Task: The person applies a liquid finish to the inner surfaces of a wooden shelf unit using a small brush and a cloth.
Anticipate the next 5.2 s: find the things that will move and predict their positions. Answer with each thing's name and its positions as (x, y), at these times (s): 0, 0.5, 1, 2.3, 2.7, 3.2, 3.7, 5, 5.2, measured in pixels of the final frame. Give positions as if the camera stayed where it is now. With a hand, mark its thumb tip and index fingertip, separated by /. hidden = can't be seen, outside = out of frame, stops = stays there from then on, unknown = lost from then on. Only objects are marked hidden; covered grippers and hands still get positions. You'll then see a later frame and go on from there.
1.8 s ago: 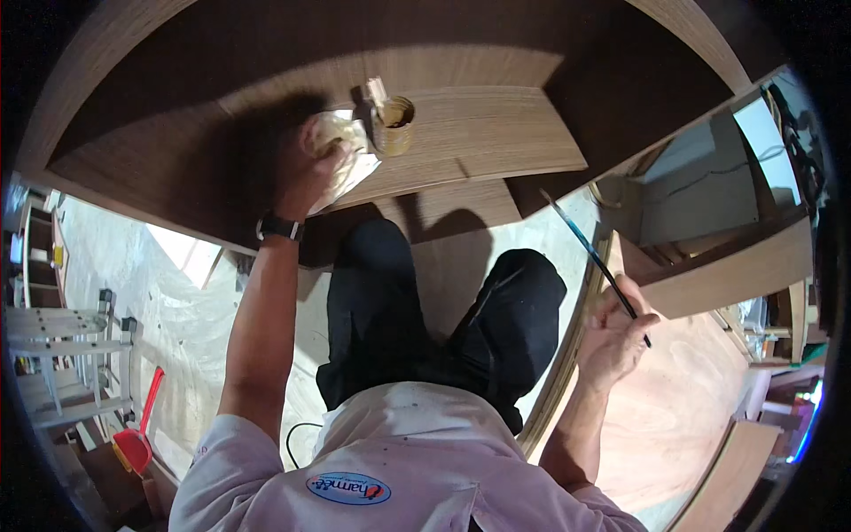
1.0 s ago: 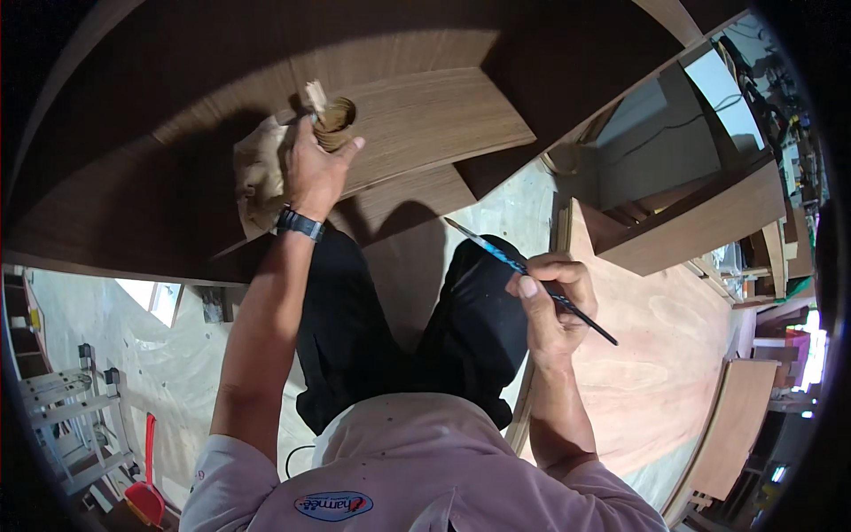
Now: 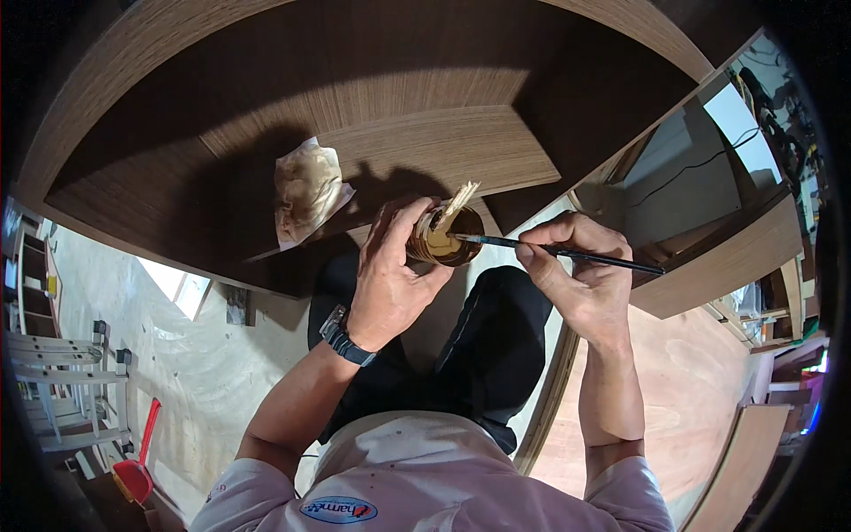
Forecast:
small ribbed cup of brown finish with wooden stirrer: (445, 234) (455, 233) (402, 150) (396, 141) (397, 134) (397, 134) (395, 138) stops
thin black and blue paintbrush: (556, 251) (558, 250) (617, 151) (542, 91) (545, 76) (548, 80) (534, 86) stops
left hand: (449, 261)/(430, 198) (460, 256)/(439, 198) (426, 167)/(399, 134) (416, 155)/(390, 129) (416, 156)/(398, 135) (417, 153)/(392, 126) (419, 158)/(394, 130) (425, 160)/(389, 133) (427, 160)/(392, 133)
right hand: (525, 252)/(529, 242) (531, 251)/(535, 238) (603, 144)/(591, 129) (538, 92)/(540, 88) (534, 88)/(537, 89) (535, 90)/(533, 91) (530, 65)/(537, 68) (531, 95)/(530, 92) (531, 95)/(532, 94)

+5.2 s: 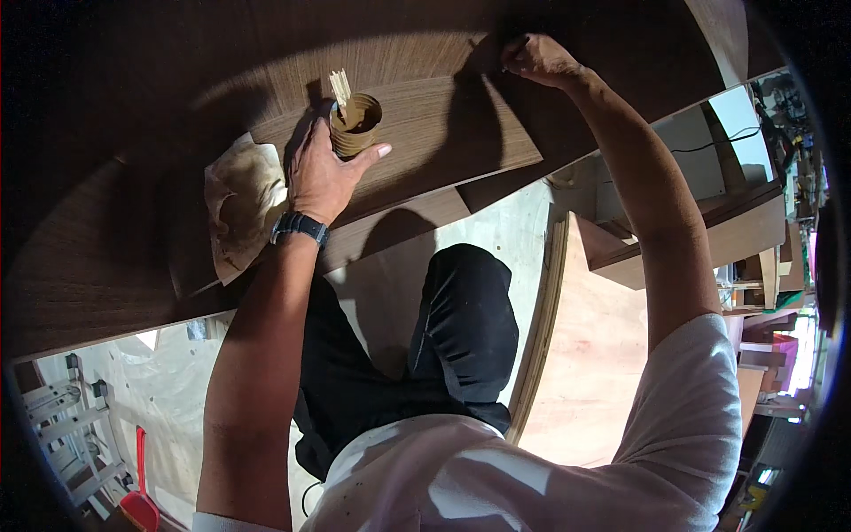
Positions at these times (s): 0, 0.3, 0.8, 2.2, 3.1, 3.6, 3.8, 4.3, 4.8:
thin black and blue paintbrush: (515, 53) (511, 53) (509, 54) (526, 87) (542, 112) (544, 118) (539, 113) (520, 82) (518, 63)
right hand: (507, 63)/(508, 61) (503, 65)/(502, 60) (501, 64)/(500, 60) (530, 95)/(538, 96) (547, 126)/(553, 129) (542, 126)/(552, 129) (539, 119)/(546, 120) (517, 90)/(519, 86) (506, 73)/(502, 66)

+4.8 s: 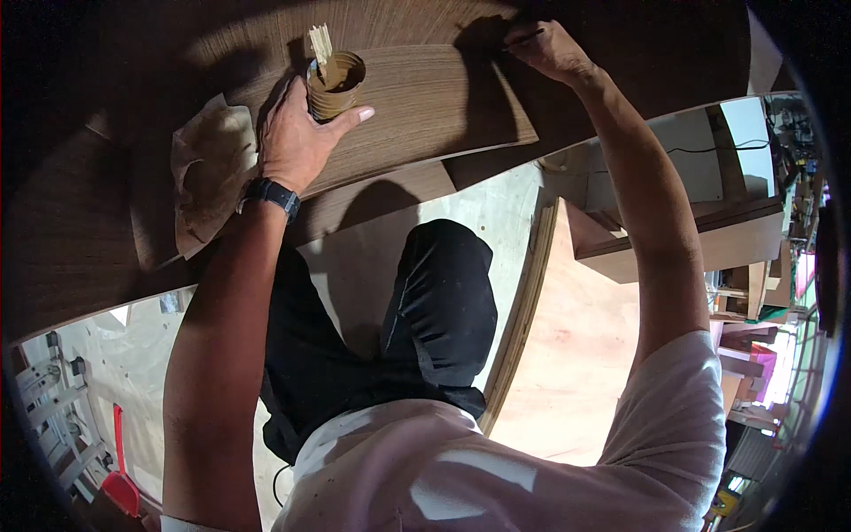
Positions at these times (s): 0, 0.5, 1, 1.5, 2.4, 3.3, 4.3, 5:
small ribbed cup of brown finish with wooden stirrer: (335, 85) (337, 84) (335, 85) (333, 84) (317, 80) (327, 86) stops
thin black and blue paintbrush: (524, 39) (521, 44) (540, 84) (563, 109) (494, 272) (119, 240) (281, 250) (358, 279)
stained white cloth: (213, 168) (213, 168) (213, 168) (213, 168) (213, 168) (215, 166) (418, 259) (421, 298)
left hand: (364, 112)/(326, 76) (363, 112)/(326, 78) (363, 111)/(324, 77) (370, 111)/(324, 79) (342, 98)/(302, 64) (120, 227)/(146, 218) (307, 237)/(340, 236) (399, 266)/(396, 244)
right hand: (510, 48)/(507, 40) (513, 47)/(511, 43) (540, 86)/(535, 76) (556, 113)/(552, 113) (489, 279)/(493, 269) (249, 171)/(261, 140) (423, 233)/(422, 201) (420, 250)/(420, 225)

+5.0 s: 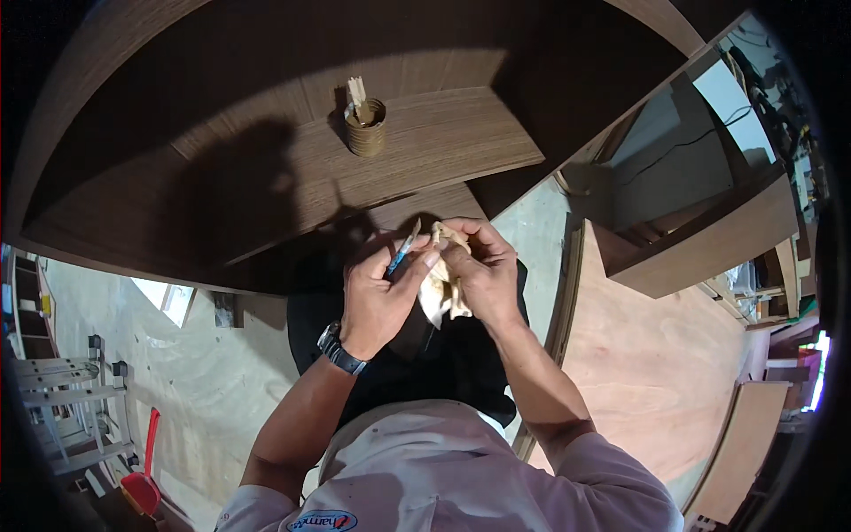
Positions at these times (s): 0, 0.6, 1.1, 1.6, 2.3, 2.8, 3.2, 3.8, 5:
thin black and blue paintbrush: (394, 265) (376, 266) (273, 366) (257, 354) (304, 277) (338, 256) (395, 234) (436, 223) (409, 222)
stained white cloth: (443, 275) (475, 221) (523, 84) (547, 133) (433, 310) (413, 269) (448, 226) (471, 224) (462, 234)
left hand: (426, 253)/(423, 237) (396, 282)/(411, 241) (293, 360)/(292, 335) (280, 349)/(273, 323) (317, 270)/(349, 270) (354, 255)/(386, 254) (412, 239)/(416, 229) (452, 223)/(454, 215) (429, 216)/(443, 208)
right hand: (445, 246)/(444, 227) (488, 202)/(486, 184) (501, 83)/(509, 84) (526, 127)/(535, 114) (433, 290)/(423, 279) (412, 248)/(404, 240) (441, 234)/(443, 205) (459, 232)/(463, 208) (471, 241)/(471, 235)

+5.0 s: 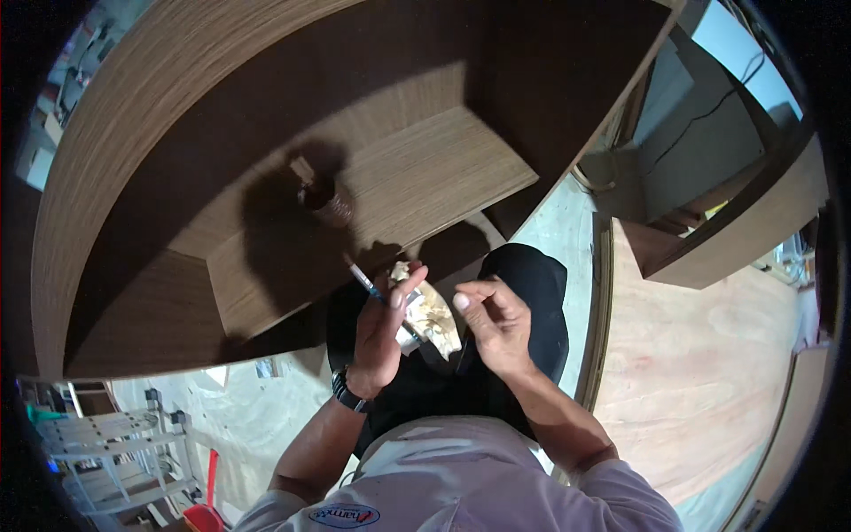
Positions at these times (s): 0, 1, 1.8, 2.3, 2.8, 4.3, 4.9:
thin black and blue paintbrush: (382, 298) (446, 257) (365, 147) (359, 152) (362, 149) (498, 125) (479, 132)
stained white cloth: (427, 313) (302, 323) (336, 265) (335, 267) (334, 272) (322, 276) (325, 275)
left hand: (397, 292)/(421, 271) (291, 271)/(287, 263) (369, 215)/(332, 186) (364, 213)/(333, 186) (363, 214)/(334, 187) (350, 217)/(320, 209) (353, 218)/(322, 206)
right hand: (456, 301)/(457, 293) (455, 276)/(434, 232) (362, 158)/(363, 152) (354, 161)/(354, 156) (356, 162)/(352, 153) (493, 120)/(493, 111) (471, 129)/(469, 122)

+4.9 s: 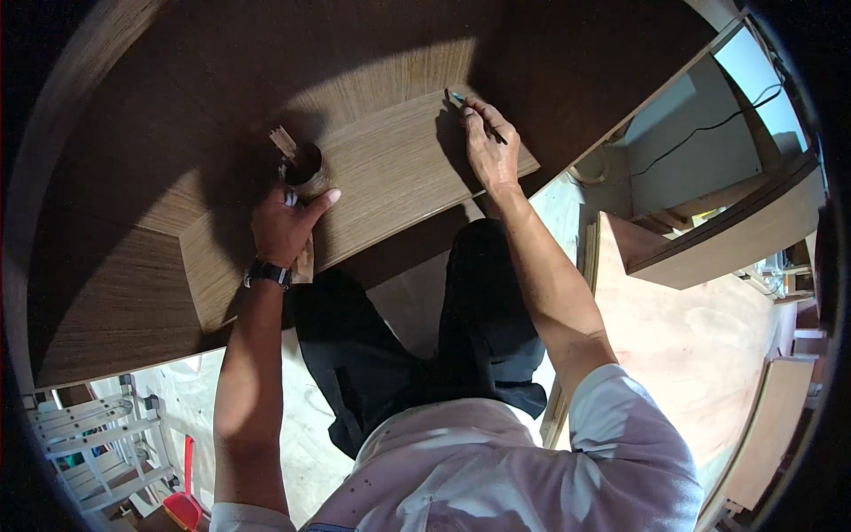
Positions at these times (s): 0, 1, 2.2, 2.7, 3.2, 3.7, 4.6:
small ribbed cup of brown finish with wooden stirrer: (306, 172) (308, 171) (300, 177) (296, 182) (291, 224) (283, 236) (197, 273)
thin black and blue paintbrush: (477, 116) (391, 145) (489, 110) (407, 153) (350, 190) (337, 204) (329, 180)
stained white cloth: (303, 258) (305, 258) (300, 262) (304, 263) (312, 307) (310, 318) (257, 331)
left hand: (336, 197)/(303, 182) (338, 195)/(305, 178) (332, 199)/(301, 181) (327, 198)/(296, 174) (318, 234)/(275, 212) (314, 245)/(270, 221) (232, 267)/(212, 265)
right hand: (470, 111)/(468, 104) (385, 146)/(382, 135) (482, 104)/(488, 93) (398, 149)/(390, 143) (329, 205)/(325, 201) (317, 219)/(310, 213) (320, 185)/(313, 171)

